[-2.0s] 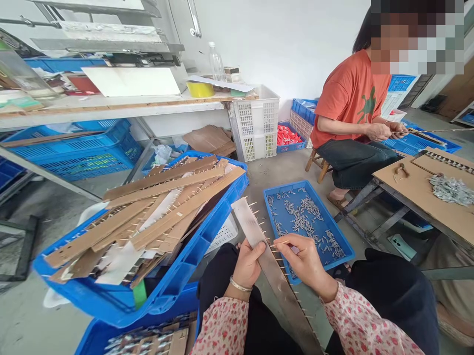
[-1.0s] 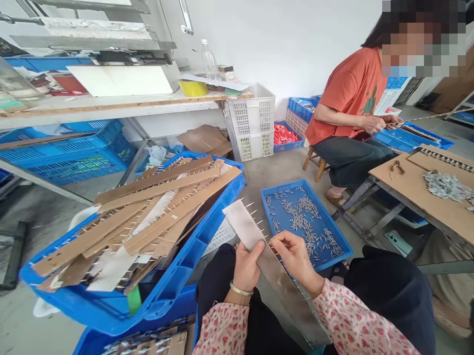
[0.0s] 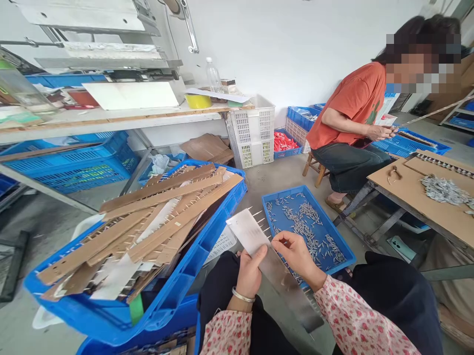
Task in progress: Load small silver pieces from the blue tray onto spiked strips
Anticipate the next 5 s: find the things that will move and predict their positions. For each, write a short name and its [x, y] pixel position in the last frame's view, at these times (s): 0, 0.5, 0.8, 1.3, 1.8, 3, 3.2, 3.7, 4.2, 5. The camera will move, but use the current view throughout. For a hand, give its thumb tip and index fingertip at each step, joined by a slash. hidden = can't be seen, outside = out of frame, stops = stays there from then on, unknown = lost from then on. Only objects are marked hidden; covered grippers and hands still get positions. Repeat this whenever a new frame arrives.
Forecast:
white cardboard strip with spikes: [268, 264] [266, 262] [269, 265] [271, 274] [269, 270] [269, 269] [270, 269] [269, 267] [268, 268] [271, 275]
right hand: [273, 242]/[272, 249] [280, 234]/[281, 238] [272, 239]/[276, 242] [280, 249]/[276, 255] [279, 247]/[275, 251] [277, 244]/[275, 248] [273, 247]/[271, 254] [274, 244]/[272, 252] [271, 244]/[270, 254] [271, 237]/[270, 244]

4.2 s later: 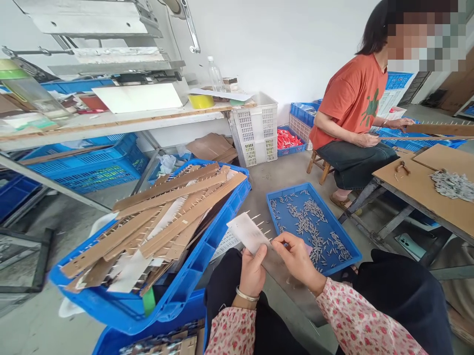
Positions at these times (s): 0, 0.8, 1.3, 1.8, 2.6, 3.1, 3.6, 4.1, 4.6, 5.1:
white cardboard strip with spikes: [272, 265] [274, 272] [274, 270] [274, 276] [276, 275] [277, 277] [274, 276] [276, 277] [275, 274] [271, 271]
right hand: [274, 242]/[273, 251] [274, 235]/[273, 242] [274, 240]/[273, 241] [276, 241]/[268, 241] [278, 244]/[278, 242] [271, 249]/[273, 246] [276, 241]/[274, 245] [273, 242]/[271, 249] [267, 243]/[265, 248] [266, 241]/[265, 249]

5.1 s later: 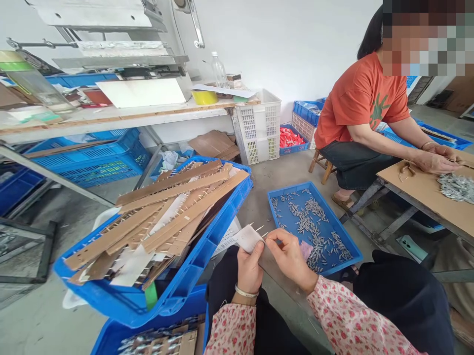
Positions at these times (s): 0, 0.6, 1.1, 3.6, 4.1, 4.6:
white cardboard strip with spikes: [273, 269] [274, 264] [275, 270] hidden hidden [273, 255]
left hand: [262, 242]/[258, 237] [255, 241]/[250, 232] [262, 241]/[260, 238] unknown

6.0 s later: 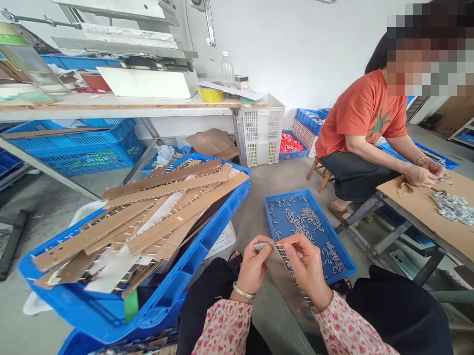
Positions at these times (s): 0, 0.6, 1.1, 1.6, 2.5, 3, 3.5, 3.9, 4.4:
left hand: [271, 246]/[270, 246] [269, 246]/[270, 247] [270, 247]/[270, 248] [269, 245]/[269, 245] [272, 249]/[268, 251] [269, 246]/[266, 247] [268, 242]/[266, 243] [271, 244]/[267, 245] [258, 233]/[254, 234]
right hand: [286, 244]/[281, 247] [281, 246]/[277, 250] [279, 244]/[275, 249] [278, 240]/[274, 245] [275, 247]/[272, 252] [276, 242]/[271, 248] [282, 235]/[278, 237] [279, 237]/[277, 244] [309, 228]/[302, 227]

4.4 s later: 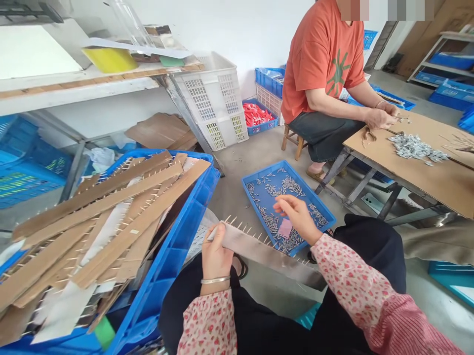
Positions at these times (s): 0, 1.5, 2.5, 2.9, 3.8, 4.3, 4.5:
white cardboard strip with spikes: [267, 256] [259, 251] [254, 248] [257, 252] [256, 249] [265, 253] [261, 243]
left hand: [224, 224]/[222, 226] [243, 229]/[243, 227] [250, 233]/[248, 228] [246, 232]/[244, 228] [241, 227]/[237, 223] [231, 223]/[227, 221] [237, 223]/[237, 219]
right hand: [277, 203]/[273, 203] [267, 210]/[264, 213] [259, 228]/[258, 231] [259, 227]/[258, 227] [270, 213]/[266, 213] [284, 257]/[280, 254] [282, 247]/[280, 248]

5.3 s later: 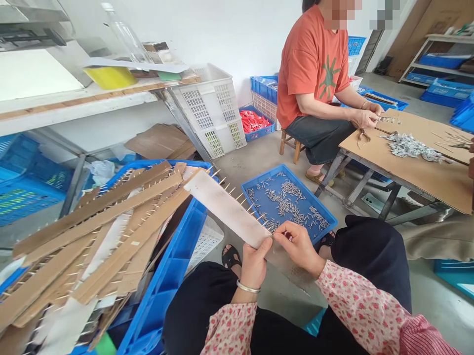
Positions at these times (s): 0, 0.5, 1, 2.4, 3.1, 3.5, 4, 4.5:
white cardboard strip with spikes: [252, 232] [255, 241] [256, 240] [256, 242] [259, 229] [252, 230] [242, 221] [245, 226]
left hand: [269, 238]/[266, 233] [263, 240]/[261, 236] [267, 242]/[265, 237] [269, 242]/[267, 237] [278, 243]/[275, 235] [270, 238]/[267, 235] [270, 239]/[265, 233] [268, 242]/[264, 235]
right hand: [277, 230]/[278, 238] [287, 221]/[285, 224] [279, 239]/[281, 241] [273, 236]/[276, 244] [274, 222]/[274, 227] [286, 226]/[287, 233] [285, 222]/[287, 228] [283, 235]/[279, 237]

